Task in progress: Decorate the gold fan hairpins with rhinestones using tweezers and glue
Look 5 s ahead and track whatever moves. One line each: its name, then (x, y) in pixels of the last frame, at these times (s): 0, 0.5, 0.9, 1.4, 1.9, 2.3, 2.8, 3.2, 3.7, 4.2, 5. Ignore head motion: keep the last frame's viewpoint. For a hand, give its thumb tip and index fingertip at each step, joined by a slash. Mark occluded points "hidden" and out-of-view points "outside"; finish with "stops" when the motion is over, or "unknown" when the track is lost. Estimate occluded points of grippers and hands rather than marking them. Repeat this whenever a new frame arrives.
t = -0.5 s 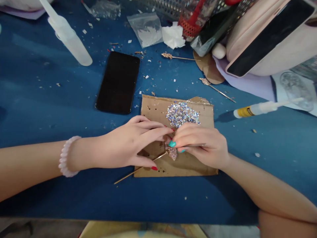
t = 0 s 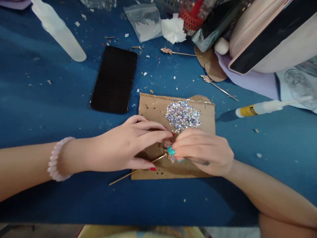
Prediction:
metal tweezers: (187, 157) (189, 158) (188, 156) (188, 162) (188, 161) (182, 165) (187, 157) (186, 149) (187, 154) stops
left hand: (155, 162)/(173, 139) (155, 162)/(172, 138) (156, 162)/(172, 138) (156, 158)/(174, 141) (157, 150)/(170, 140) (155, 145)/(165, 145) (154, 142)/(165, 142) (151, 135)/(164, 131) (151, 136)/(164, 131) (151, 137)/(165, 132) (150, 130)/(161, 124)
right hand: (185, 157)/(174, 159) (187, 156)/(175, 158) (181, 158)/(173, 158) (183, 159)/(172, 160) (185, 160)/(172, 158) (172, 163)/(168, 159) (173, 154)/(167, 154) (171, 151)/(169, 151) (175, 149)/(170, 156) stops

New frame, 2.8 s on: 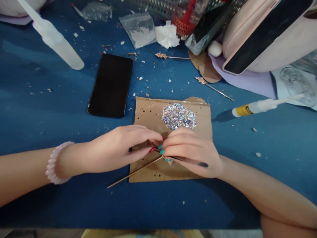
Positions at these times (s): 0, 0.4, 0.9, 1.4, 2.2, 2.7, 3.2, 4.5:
metal tweezers: (181, 159) (181, 150) (182, 156) (185, 157) (183, 156) (183, 155) (184, 158) (184, 160)
left hand: (150, 144)/(161, 144) (147, 137)/(159, 134) (147, 138)/(160, 134) (147, 140)/(160, 134) (145, 133)/(157, 127) (146, 134)/(157, 128) stops
right hand: (168, 156)/(162, 156) (166, 152)/(164, 153) (170, 150)/(166, 157) (173, 149)/(167, 158) (171, 148)/(166, 156) (169, 150)/(166, 157) (173, 148)/(166, 159) (174, 150)/(167, 162)

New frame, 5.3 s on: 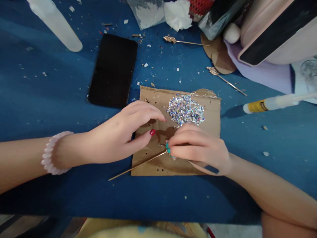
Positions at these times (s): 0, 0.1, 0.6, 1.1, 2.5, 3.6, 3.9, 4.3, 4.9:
metal tweezers: (191, 161) (191, 159) (190, 157) (190, 156) (191, 154) (192, 156) (196, 152) (191, 149) (192, 151)
right hand: (178, 148)/(169, 157) (178, 147)/(170, 156) (178, 145)/(171, 155) (179, 144)/(172, 155) (175, 148)/(170, 153) (180, 144)/(172, 153) (179, 144)/(171, 151) stops

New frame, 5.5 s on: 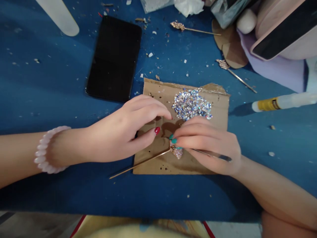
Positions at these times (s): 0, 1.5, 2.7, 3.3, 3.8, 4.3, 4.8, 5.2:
metal tweezers: (199, 150) (200, 151) (198, 154) (198, 157) (200, 152) (198, 158) (196, 171) (196, 170)
right hand: (182, 143)/(175, 146) (179, 143)/(174, 148) (177, 149)/(173, 152) (180, 148)/(173, 153) (179, 146)/(174, 150) (181, 146)/(174, 152) stops

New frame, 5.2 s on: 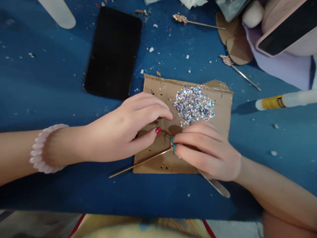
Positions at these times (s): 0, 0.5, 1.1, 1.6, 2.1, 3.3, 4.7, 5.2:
metal tweezers: (198, 170) (197, 169) (196, 167) (198, 167) (202, 164) (199, 153) (212, 148) (225, 113)
left hand: (157, 125)/(175, 125) (158, 125)/(174, 124) (158, 125)/(173, 123) (158, 126)/(174, 124) (157, 126)/(172, 124) (158, 126)/(172, 126) (160, 135)/(160, 142) (157, 149)/(169, 148)
right hand: (183, 148)/(175, 154) (181, 149)/(174, 153) (180, 149)/(173, 150) (181, 148)/(174, 151) (178, 148)/(175, 150) (180, 142)/(176, 144) (192, 154)/(185, 149) (206, 113)/(210, 111)

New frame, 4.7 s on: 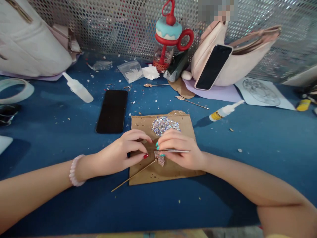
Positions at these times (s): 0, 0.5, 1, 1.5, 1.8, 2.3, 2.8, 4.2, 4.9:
gold fan hairpin: (140, 171) (140, 172) (142, 177) stops
metal tweezers: (171, 151) (179, 129) (186, 144) (188, 146) (189, 147) (188, 142) (189, 141) stops
left hand: (145, 151)/(146, 157) (145, 162)/(153, 160) (144, 169)/(159, 156) (144, 166)/(159, 157) stops
right hand: (160, 157)/(158, 155) (169, 132)/(171, 130) (177, 146)/(179, 146) (178, 147)/(180, 148) (178, 148)/(181, 149) (179, 142)/(181, 143) (182, 142)/(182, 142) (178, 138)/(178, 141) (178, 138)/(179, 140)

